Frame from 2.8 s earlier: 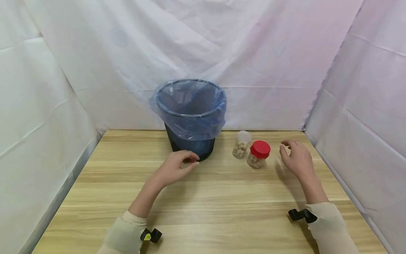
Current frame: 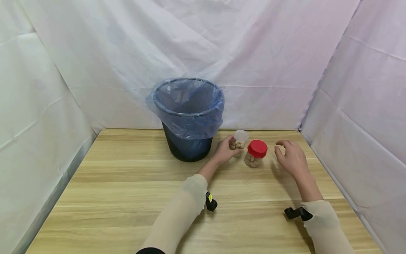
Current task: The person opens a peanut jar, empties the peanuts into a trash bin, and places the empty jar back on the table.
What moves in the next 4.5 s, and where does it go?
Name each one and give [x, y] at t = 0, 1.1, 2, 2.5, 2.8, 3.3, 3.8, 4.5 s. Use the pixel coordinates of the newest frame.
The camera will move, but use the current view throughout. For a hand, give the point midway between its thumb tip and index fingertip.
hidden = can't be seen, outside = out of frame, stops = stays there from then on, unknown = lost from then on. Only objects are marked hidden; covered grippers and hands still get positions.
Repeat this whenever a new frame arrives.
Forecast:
clear plastic peanut jar: [238, 145] [231, 148] [221, 153] [220, 154] [219, 153] [218, 154] [218, 155] [219, 158]
translucent white jar lid: [241, 135] [236, 142] [226, 146] [226, 147] [225, 147] [225, 147] [227, 150] [229, 152]
left hand: [241, 144] [235, 151] [225, 155] [224, 156] [222, 156] [221, 156] stops
right hand: [278, 146] [279, 145] [279, 145] [277, 141] [267, 136] [248, 137] [234, 145] [225, 152]

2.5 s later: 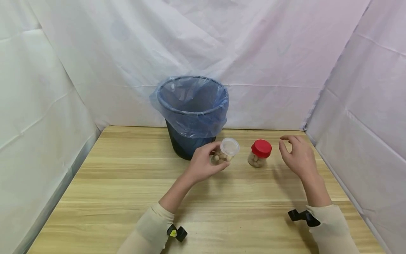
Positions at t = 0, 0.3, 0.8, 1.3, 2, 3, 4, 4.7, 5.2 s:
clear plastic peanut jar: [224, 153] [223, 152] [222, 153] [221, 154] [223, 157] [221, 160] [222, 166] [221, 162] [221, 164]
translucent white jar lid: [230, 147] [229, 146] [229, 147] [231, 149] [233, 151] [233, 153] [235, 160] stops
left hand: [227, 156] [226, 155] [225, 155] [225, 155] [226, 158] [225, 161] [228, 168] [226, 163] [225, 166]
right hand: [282, 141] [272, 136] [252, 137] [238, 144] [229, 151] [229, 154] [230, 163] [231, 156] [231, 162]

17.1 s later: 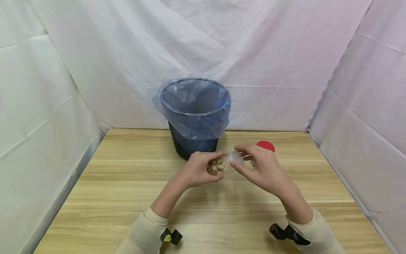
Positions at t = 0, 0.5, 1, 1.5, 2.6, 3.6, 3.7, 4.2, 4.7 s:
clear plastic peanut jar: [221, 164] [221, 164] [221, 164] [221, 164] [221, 164] [221, 164] [221, 164] [221, 163] [211, 159]
translucent white jar lid: [236, 159] [236, 161] [237, 159] [237, 160] [237, 160] [240, 159] [242, 158] [246, 157] [248, 158]
left hand: [224, 166] [225, 167] [225, 167] [225, 167] [225, 167] [224, 167] [224, 166] [222, 166] [213, 162]
right hand: [233, 158] [233, 162] [233, 158] [232, 160] [233, 159] [237, 158] [238, 157] [240, 156] [242, 159]

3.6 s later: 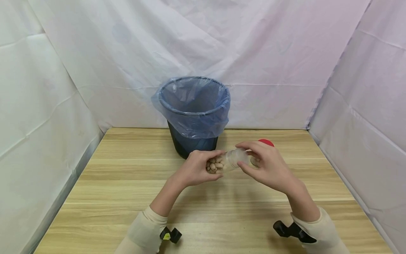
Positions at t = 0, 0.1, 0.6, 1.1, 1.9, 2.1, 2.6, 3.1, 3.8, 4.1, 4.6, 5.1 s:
clear plastic peanut jar: [220, 163] [220, 163] [220, 162] [211, 157] [210, 155] stops
translucent white jar lid: [240, 157] [241, 157] [246, 155] [247, 157] [237, 166] [236, 168] [235, 171] stops
left hand: [224, 165] [224, 165] [222, 165] [213, 161] [213, 158] [212, 158] [213, 158] [213, 158] [213, 157] stops
right hand: [237, 157] [238, 156] [240, 155] [242, 157] [231, 167] [231, 168] [232, 173] [232, 174] [232, 175] [232, 172] [233, 165] [232, 162]

